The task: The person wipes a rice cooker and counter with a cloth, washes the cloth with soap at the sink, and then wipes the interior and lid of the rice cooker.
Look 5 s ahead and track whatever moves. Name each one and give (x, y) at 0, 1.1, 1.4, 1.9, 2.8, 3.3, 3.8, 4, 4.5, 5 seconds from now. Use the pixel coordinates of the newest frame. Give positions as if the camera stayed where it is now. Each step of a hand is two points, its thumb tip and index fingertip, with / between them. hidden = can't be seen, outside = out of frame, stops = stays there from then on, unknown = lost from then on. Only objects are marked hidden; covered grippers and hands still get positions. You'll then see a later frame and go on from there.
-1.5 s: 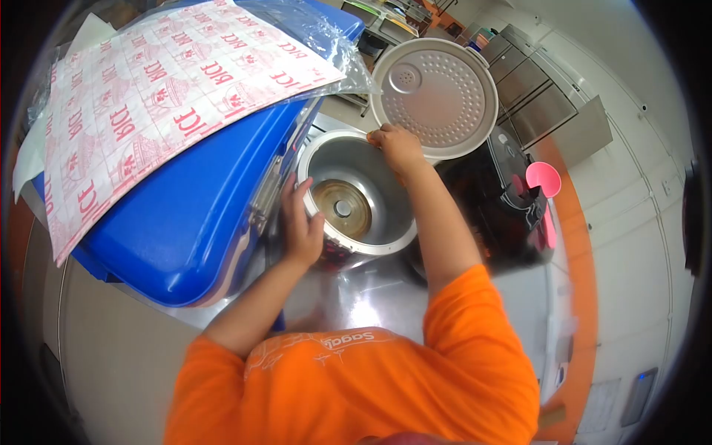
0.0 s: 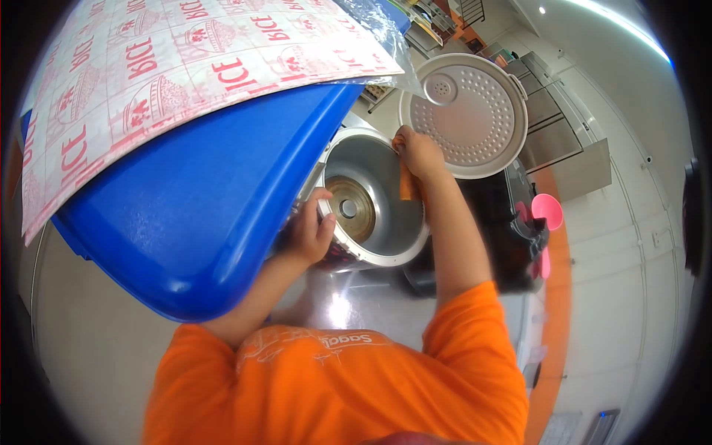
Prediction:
orange cloth: (407, 180) (406, 186) (416, 199) (409, 195) (406, 157) (431, 226) (449, 194) (443, 191) (425, 182) (429, 299)
left hand: (332, 217)/(327, 197) (329, 219)/(321, 212) (325, 219)/(319, 210) (329, 225)/(323, 218) (336, 231)/(328, 223) (342, 232)/(331, 222) (339, 235)/(331, 228) (341, 234)/(333, 223) (341, 233)/(336, 225) (512, 151)/(517, 148)
right hand: (401, 142)/(402, 141) (403, 150)/(404, 144) (412, 168)/(409, 157) (408, 159)/(408, 158) (416, 160)/(412, 152) (446, 184)/(449, 179) (411, 157)/(411, 148) (425, 168)/(425, 161) (429, 182)/(428, 171) (436, 313)/(439, 298)

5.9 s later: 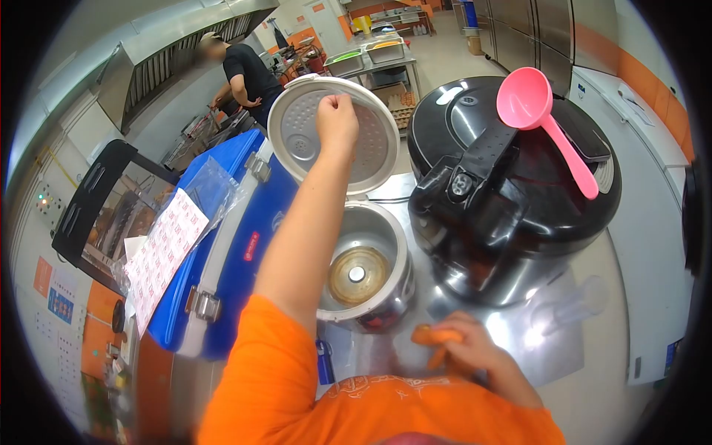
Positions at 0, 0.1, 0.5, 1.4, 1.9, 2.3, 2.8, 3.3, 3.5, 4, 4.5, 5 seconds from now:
orange cloth: (435, 339) (432, 339) (388, 332) (301, 151) (263, 173) (287, 186) (314, 153) (363, 201) (358, 204) (330, 210) (337, 218) (333, 222)
left hand: (346, 94)/(349, 102) (339, 101)/(341, 109) (320, 96)/(311, 96) (267, 99)/(284, 110) (259, 100)/(279, 115) (260, 99)/(279, 114) (279, 106)/(286, 117) (269, 109)/(280, 119) (269, 109)/(278, 120) (262, 107)/(277, 118) (260, 104)/(265, 114) (257, 106)/(260, 113)
right hand: (447, 342)/(433, 329) (444, 341)/(431, 329) (407, 339)/(390, 325) (305, 123)/(298, 108) (262, 130)/(262, 126) (264, 152)/(264, 150) (315, 100)/(314, 103) (366, 145)/(367, 144) (351, 171)/(351, 169) (333, 160)/(332, 154) (328, 174)/(330, 171) (326, 174)/(330, 172)

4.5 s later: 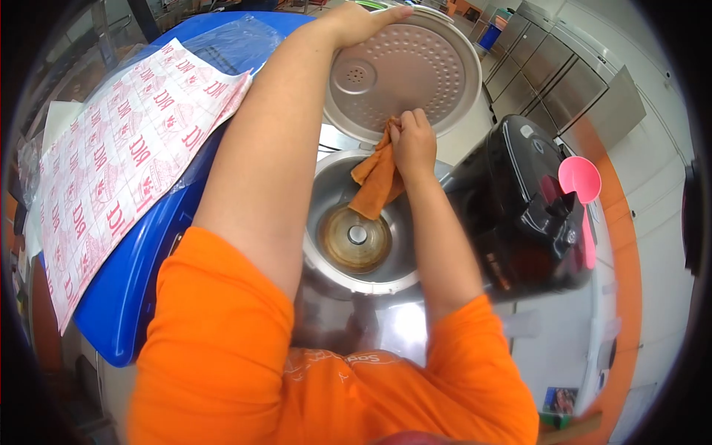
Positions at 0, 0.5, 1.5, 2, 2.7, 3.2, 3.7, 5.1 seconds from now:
orange cloth: (378, 176) (370, 178) (382, 173) (377, 172) (404, 155) (405, 170) (420, 148) (384, 163)
left hand: (408, 10)/(367, 16) (409, 10)/(365, 11) (408, 10)/(367, 11) (408, 10)/(365, 18) (411, 16)/(376, 33) (410, 11)/(372, 35) (408, 8)/(372, 35) (419, 16)/(379, 35)
right hand: (392, 124)/(400, 124) (388, 123)/(398, 124) (411, 122)/(418, 128) (402, 117)/(411, 122) (441, 120)/(449, 124) (423, 132)/(443, 108) (431, 111)/(440, 95) (393, 155)/(390, 143)

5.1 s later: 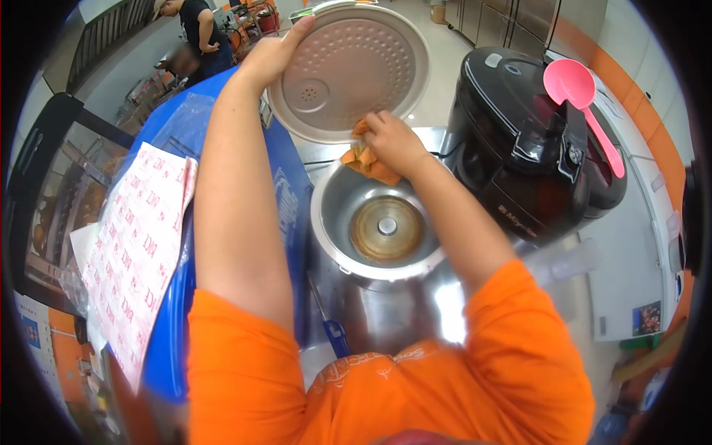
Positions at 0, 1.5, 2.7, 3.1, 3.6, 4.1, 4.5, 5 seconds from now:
orange cloth: (368, 159) (347, 237) (413, 220) (414, 293) (447, 306) (465, 313) (406, 295) (484, 308)
left hand: (309, 18)/(299, 50) (297, 25)/(290, 46) (293, 29)/(287, 42) (291, 30)/(287, 42) unknown
right hand: (372, 147)/(365, 138) (310, 207)/(308, 203) (432, 193)/(434, 187) (461, 300)/(458, 299) unknown

